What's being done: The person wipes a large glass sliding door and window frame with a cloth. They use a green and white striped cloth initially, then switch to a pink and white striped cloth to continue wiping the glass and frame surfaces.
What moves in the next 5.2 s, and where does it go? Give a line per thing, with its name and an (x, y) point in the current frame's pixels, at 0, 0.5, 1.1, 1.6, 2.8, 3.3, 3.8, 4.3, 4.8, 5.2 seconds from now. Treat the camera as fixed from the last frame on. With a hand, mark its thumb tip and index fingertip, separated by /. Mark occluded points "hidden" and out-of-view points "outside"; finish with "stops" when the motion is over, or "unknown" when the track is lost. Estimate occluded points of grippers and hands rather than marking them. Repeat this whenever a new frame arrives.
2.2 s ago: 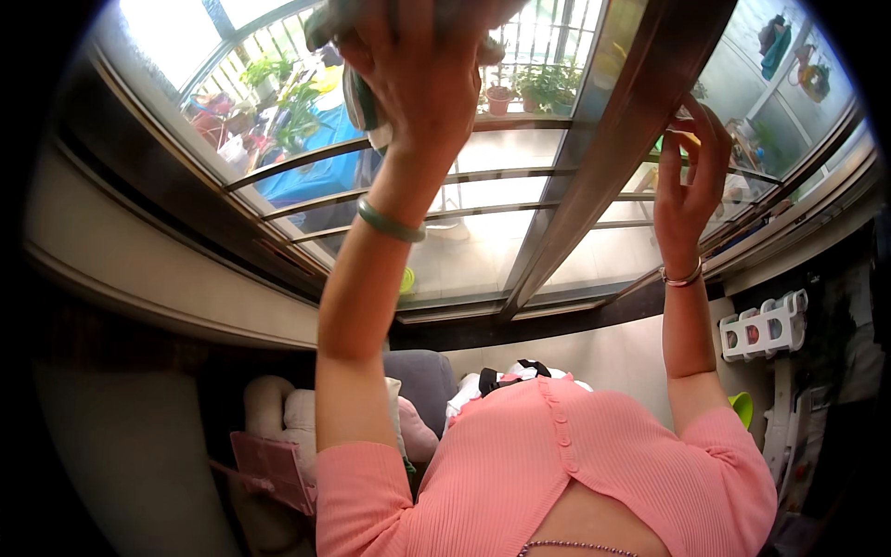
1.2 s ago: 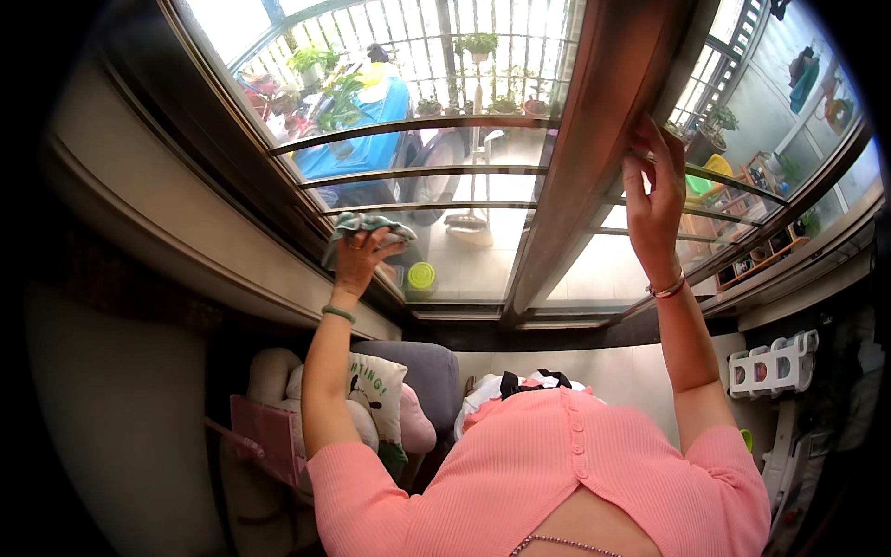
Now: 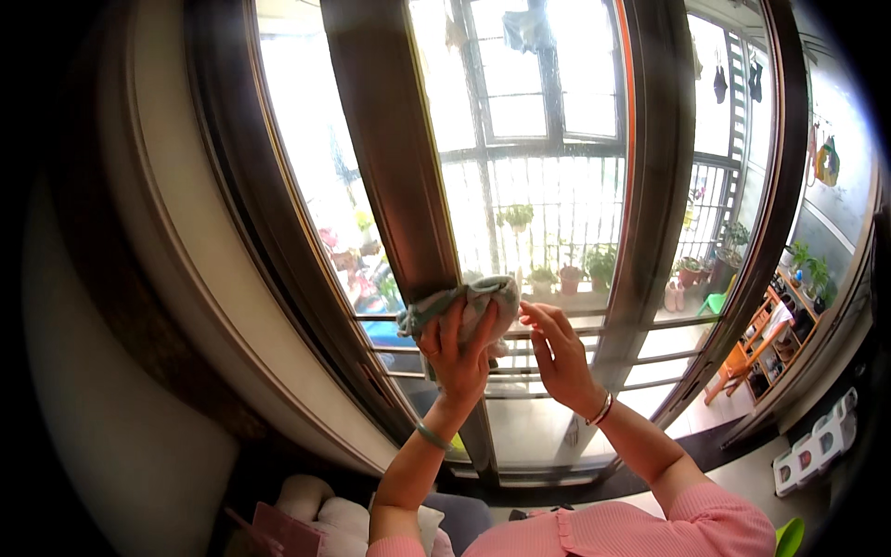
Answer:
green and white striped cloth: (464, 311) (416, 33) (511, 270) (556, 0) (662, 61) (664, 235) (640, 88) (643, 324) (585, 401) (635, 338)
brown-framed sliding glass door: (599, 237) (584, 217) (572, 226) (581, 214) (570, 197) (557, 208) (548, 255) (544, 270) (526, 252) (512, 247)
left hand: (483, 330)/(494, 309) (453, 49)/outside (532, 296)/(563, 268) (603, 21)/outside (690, 87)/(716, 66) (677, 281)/(703, 262) (726, 103)/(752, 77) (654, 353)/(683, 343) (598, 426)/(618, 418) (637, 374)/(672, 360)
right hand: (537, 334)/(525, 301) (529, 304)/(521, 265) (747, 244)/(775, 232) (717, 227)/(745, 187) (761, 233)/(775, 220) (719, 254)/(724, 221) (763, 242)/(766, 221) (755, 238)/(761, 215) (747, 237)/(748, 224) (739, 235)/(739, 225)

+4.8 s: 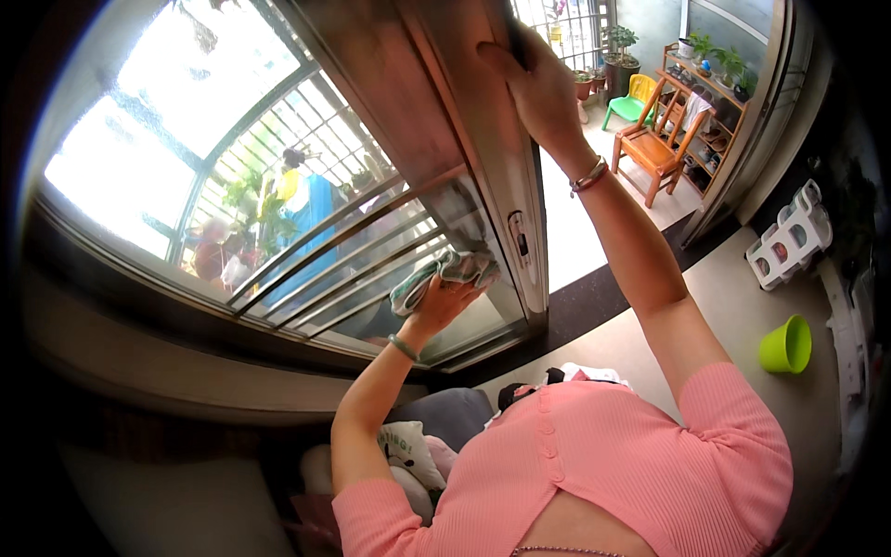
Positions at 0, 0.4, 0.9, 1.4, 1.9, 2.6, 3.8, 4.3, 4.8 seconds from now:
green and white striped cloth: (443, 276) (421, 212) (310, 192) (208, 265) (320, 192) (564, 336) (812, 327) (830, 346) (833, 317)
brown-framed sliding glass door: (313, 174) (290, 177) (284, 230) (330, 76) (365, 73) (746, 190) stops
left hand: (469, 294)/(487, 278) (449, 244)/(477, 218) (348, 202)/(357, 175) (218, 266)/(194, 250) (329, 211)/(326, 186) (548, 312)/(553, 303) (806, 312)/(807, 327) (822, 331)/(822, 341) (825, 314)/(828, 319)
right hand: (482, 49)/(496, 28) (471, 52)/(485, 36) (502, 48)/(510, 21) (502, 41)/(498, 24) (501, 39)/(504, 22) (683, 242)/(677, 235) (816, 322)/(811, 324) (836, 337)/(832, 336) (832, 307)/(830, 305)

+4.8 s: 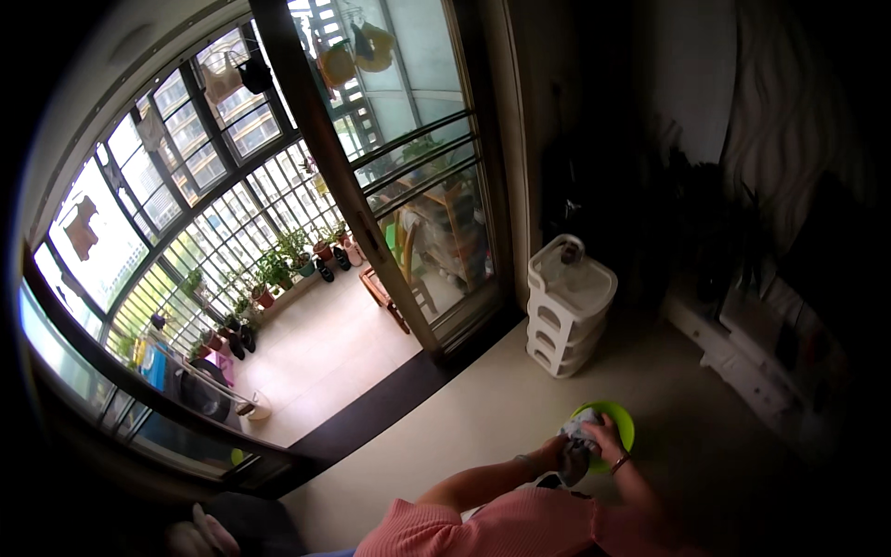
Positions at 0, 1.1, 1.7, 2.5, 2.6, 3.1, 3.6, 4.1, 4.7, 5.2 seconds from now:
green and white striped cloth: (578, 440) (619, 429) (619, 442) (609, 425) (606, 427) (594, 437) (584, 461) hidden hidden hidden
left hand: (572, 434)/(580, 439) (600, 437)/(602, 434) (608, 454)/(599, 451) (618, 441)/(598, 443) (619, 441)/(598, 445) (607, 446)/(606, 444) (541, 475)/(542, 467) (405, 437)/(418, 418) (296, 397)/(311, 381) (256, 352)/(272, 341)
right hand: (584, 422)/(588, 415) (612, 416)/(605, 402) (614, 428)/(600, 410) (620, 413)/(609, 409) (616, 416)/(605, 413) (609, 418)/(608, 420) (556, 454)/(549, 453) (399, 442)/(390, 433) (288, 395)/(294, 402) (259, 361)/(260, 361)

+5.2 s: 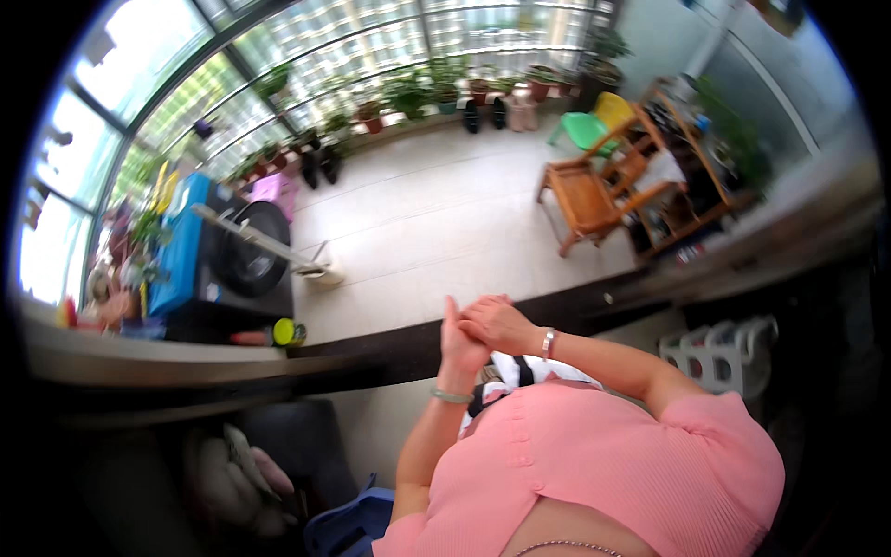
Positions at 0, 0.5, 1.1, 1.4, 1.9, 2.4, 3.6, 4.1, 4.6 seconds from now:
pink and white striped cloth: hidden (192, 170) (192, 170) (192, 170) (192, 170) (192, 170) (197, 162) (232, 131) (241, 186)
left hand: (451, 296)/(499, 292) (378, 209)/(407, 195) (284, 176)/(298, 166) (256, 165)/(263, 162) (237, 178)/(239, 175) (231, 169)/(235, 168) (230, 158)/(234, 156) (242, 157)/(247, 157) (261, 159)/(249, 180)
right hand: (472, 332)/(465, 325) (381, 219)/(391, 223) (282, 169)/(287, 178) (247, 150)/(248, 158) (206, 153)/(209, 159) (192, 162)/(199, 161) (222, 151)/(222, 148) (229, 138)/(225, 145) (251, 164)/(253, 172)

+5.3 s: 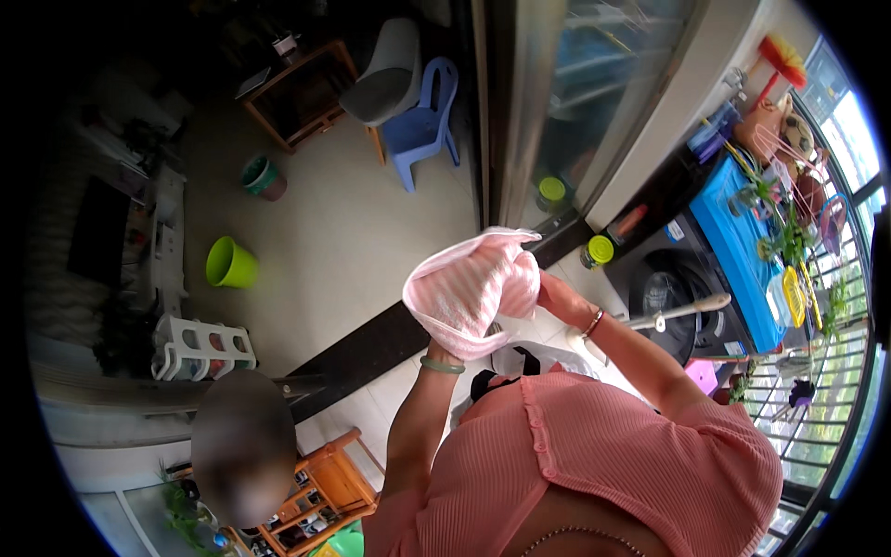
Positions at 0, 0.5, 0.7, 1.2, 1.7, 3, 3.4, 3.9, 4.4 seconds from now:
pink and white striped cloth: (471, 290) (426, 205) (398, 185) (404, 100) outside (553, 72) (526, 67) (500, 63) outside
brown-framed sliding glass door: (571, 97) (571, 97) (571, 97) (571, 97) (571, 97) (666, 3) outside outside hidden
left hand: (510, 293)/(496, 254) (390, 217)/(375, 195) (357, 179)/(362, 177) (387, 58)/(381, 68) outside (553, 96)/(599, 82) (499, 99)/(513, 68) (464, 89)/(441, 63) outside
right hand: (532, 261)/(509, 270) (435, 160)/(438, 163) (422, 139)/(438, 128) (438, 102)/(447, 87) (491, 11)/(506, 2) outside outside (432, 1)/outside (422, 12)/outside

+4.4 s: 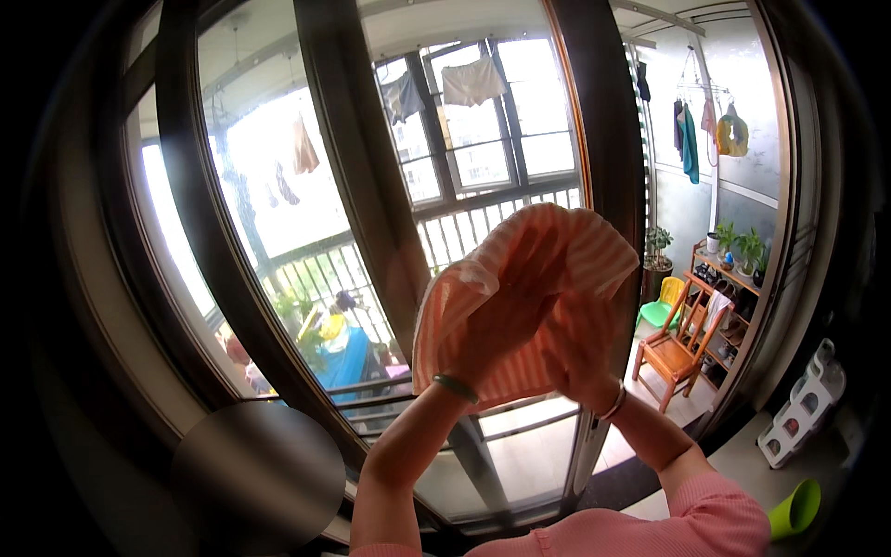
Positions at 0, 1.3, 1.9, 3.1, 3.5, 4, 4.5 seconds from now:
pink and white striped cloth: (522, 299) (463, 21) outside (314, 65) (420, 402) (339, 144) (409, 319)
left hand: (541, 296)/(561, 256) (469, 24)/outside outside (285, 55)/(284, 33) (427, 411)/(409, 383) (299, 134)/(275, 98) (391, 334)/(376, 299)
right hand: (544, 346)/(552, 305) (481, 87)/(482, 17) outside (295, 38)/(292, 21) (432, 389)/(424, 368) (335, 108)/(339, 91) (420, 314)/(413, 290)

